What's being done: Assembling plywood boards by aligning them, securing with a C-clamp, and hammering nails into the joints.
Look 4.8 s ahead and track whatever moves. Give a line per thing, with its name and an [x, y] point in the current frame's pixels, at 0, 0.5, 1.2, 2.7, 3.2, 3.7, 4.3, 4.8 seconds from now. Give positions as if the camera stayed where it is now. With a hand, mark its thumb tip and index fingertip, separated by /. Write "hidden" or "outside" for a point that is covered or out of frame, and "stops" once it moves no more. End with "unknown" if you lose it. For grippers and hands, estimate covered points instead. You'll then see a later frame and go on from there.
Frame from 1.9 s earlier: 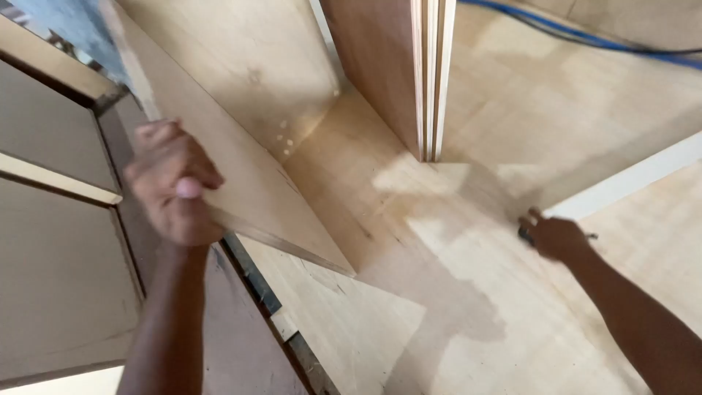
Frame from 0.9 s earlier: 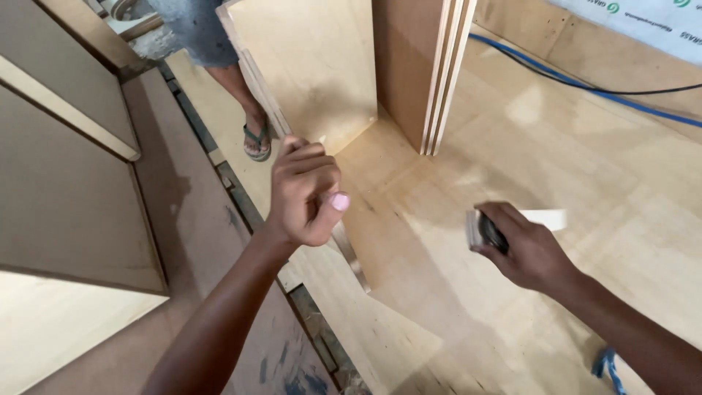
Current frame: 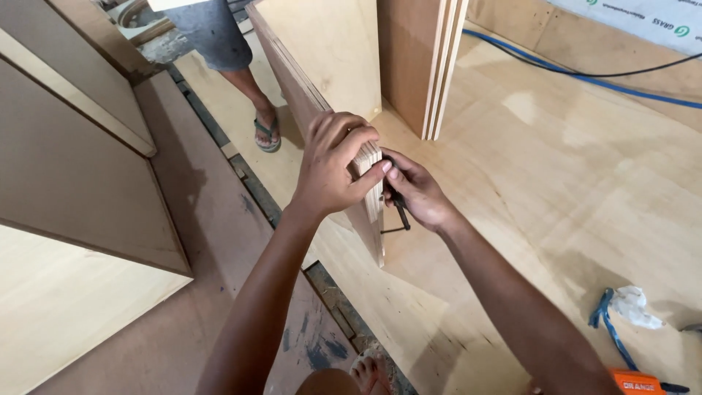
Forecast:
large plywood side panel: [305, 110] [308, 108] [298, 108] [301, 114] [319, 107] [360, 104] [365, 101] [346, 102]
narrow plywood strip: [374, 197] [375, 188] [372, 179] [374, 211] [378, 209] [392, 177] [398, 170] [394, 190]
black C-clamp: [397, 200] [382, 220] [368, 217] [406, 255] [468, 302] [459, 263] [492, 262] [471, 262]
left hand: [390, 164]/[377, 139] [382, 161]/[368, 142] [382, 159]/[367, 135] [379, 160]/[368, 140] [369, 171]/[365, 141] [374, 176]/[366, 143] [375, 174]/[364, 143] [381, 169]/[371, 142]
right hand: [390, 166]/[376, 149] [409, 188]/[394, 193] [391, 190]/[378, 195] [399, 239]/[403, 237] [459, 305]/[464, 295] [478, 263]/[465, 259] [460, 255]/[459, 247] [478, 207]/[482, 199]

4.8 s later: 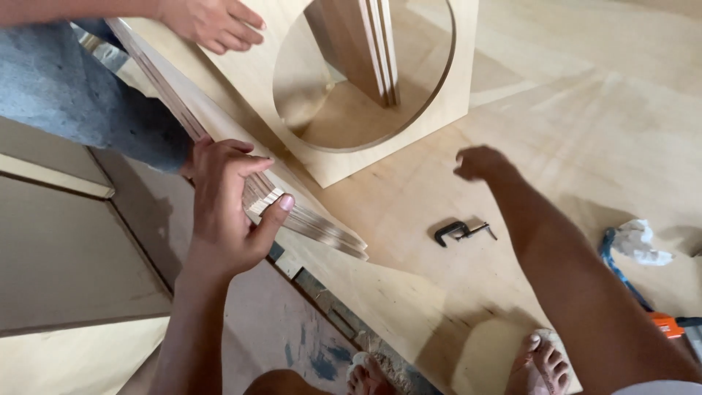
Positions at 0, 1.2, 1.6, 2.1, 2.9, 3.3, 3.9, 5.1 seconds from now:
large plywood side panel: [214, 129] [254, 186] [255, 199] [252, 199] [252, 195] [252, 196] [207, 131] [232, 146]
narrow plywood strip: [310, 217] [323, 230] [326, 237] [322, 236] [329, 230] [332, 232] [319, 228] [325, 224]
plywood panel with round hole: [356, 66] [356, 66] [356, 66] [356, 66] [356, 66] [356, 66] [394, 111] [403, 103]
right hand: [454, 170]/[457, 160] [489, 146]/[494, 138] [489, 142]/[494, 130] [483, 145]/[489, 133] [460, 149]/[464, 135] [359, 211]/[342, 177] [306, 187]/[313, 188] [315, 174]/[326, 181]

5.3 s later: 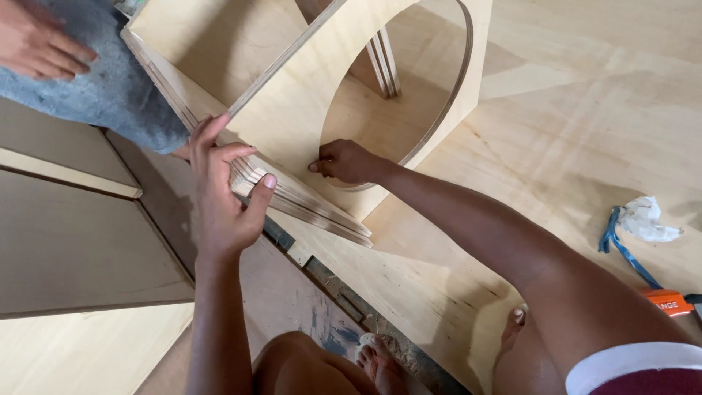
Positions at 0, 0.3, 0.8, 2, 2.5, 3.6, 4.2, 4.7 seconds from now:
large plywood side panel: [208, 115] [198, 115] [207, 130] [189, 151] [192, 140] [182, 110] [185, 120] [175, 128]
narrow plywood strip: [308, 203] [307, 205] [305, 208] [298, 232] [296, 225] [274, 183] [266, 179] [261, 198]
plywood panel with round hole: [384, 93] [383, 90] [383, 94] [384, 104] [382, 97] [363, 8] [365, 61] [365, 61]
left hand: [271, 172]/[255, 154] [271, 172]/[258, 151] [279, 173]/[261, 151] [268, 173]/[261, 154] [266, 173]/[253, 148] [269, 182]/[267, 167] [263, 180]/[258, 156] [255, 170]/[252, 150]
right hand: [308, 166]/[318, 173] [306, 162]/[316, 170] [313, 161]/[319, 164] [311, 160]/[322, 162] [317, 158]/[318, 155] [314, 22]/[322, 51] [417, 170]/[426, 157] [439, 228]/[448, 235]

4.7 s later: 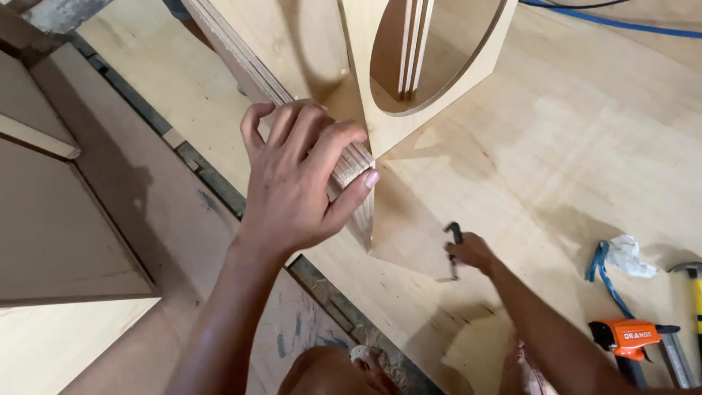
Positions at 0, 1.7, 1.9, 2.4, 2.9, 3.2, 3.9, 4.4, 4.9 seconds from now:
large plywood side panel: [269, 93] hidden [251, 99] [271, 105] [266, 103] [262, 104] [264, 108] [264, 109] [262, 103]
narrow plywood strip: [365, 203] hidden [364, 231] [362, 192] stops
black C-clamp: [454, 244] outside outside [391, 256] [392, 258] [395, 262] [386, 271] [390, 283] [387, 268]
right hand: [445, 245]/[452, 252] outside outside [385, 222]/[378, 203] [352, 233]/[366, 218] [356, 224]/[361, 229] [357, 242]/[368, 218] [345, 239]/[369, 233] [344, 228]/[366, 209]

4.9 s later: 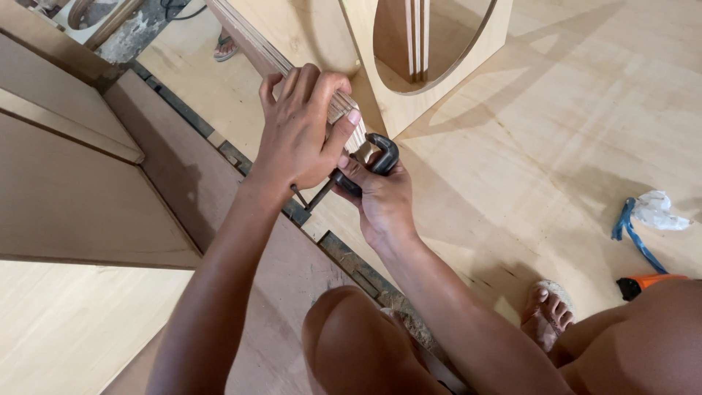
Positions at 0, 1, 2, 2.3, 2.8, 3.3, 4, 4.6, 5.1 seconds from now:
large plywood side panel: [270, 61] [269, 63] [271, 70] [271, 70] [302, 106] stops
narrow plywood strip: [359, 134] [360, 134] [360, 130] [354, 113] stops
left hand: [353, 112]/[345, 96] [354, 117]/[346, 97] [355, 119]/[349, 95] [358, 123]/[351, 91] [348, 192]/[336, 168] [308, 174]/[317, 165] [308, 195]/[317, 185] [285, 190]/[320, 219] [305, 194]/[289, 169]
right hand: [341, 158]/[360, 147] [335, 160]/[358, 161] [337, 146]/[370, 138] [355, 140]/[361, 135] [375, 126]/[368, 137] [383, 121]/[366, 129] stops

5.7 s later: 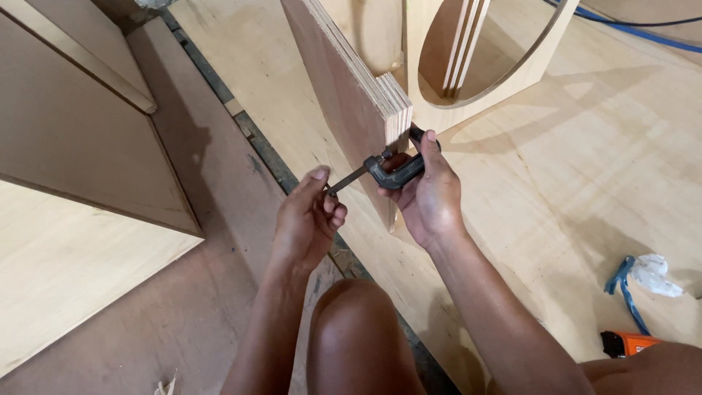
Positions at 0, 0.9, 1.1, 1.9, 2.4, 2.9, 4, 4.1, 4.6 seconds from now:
large plywood side panel: [348, 93] [348, 93] [348, 93] [330, 43] [333, 43] [392, 161] [383, 127] stops
narrow plywood strip: [404, 116] [404, 116] [404, 116] [403, 143] [403, 148] [410, 168] [406, 153] [406, 153] [403, 161]
black C-clamp: [396, 176] [396, 176] [392, 176] [393, 176] [393, 184] [435, 230] [412, 242] [421, 235] [431, 211]
left hand: [320, 176]/[337, 179] [343, 186]/[348, 182] [317, 178]/[328, 166] [428, 119]/[396, 94] [423, 137]/[399, 110] [419, 137]/[400, 109] [406, 132]/[408, 88] [406, 131]/[408, 87] [407, 133]/[411, 82]
right hand: [432, 135]/[403, 134] [432, 132]/[403, 132] [429, 134]/[402, 136] [430, 137]/[400, 135] [429, 140]/[395, 155] [441, 207]/[425, 209] [428, 222]/[422, 224] [442, 214]/[434, 214] [438, 176]/[428, 168]

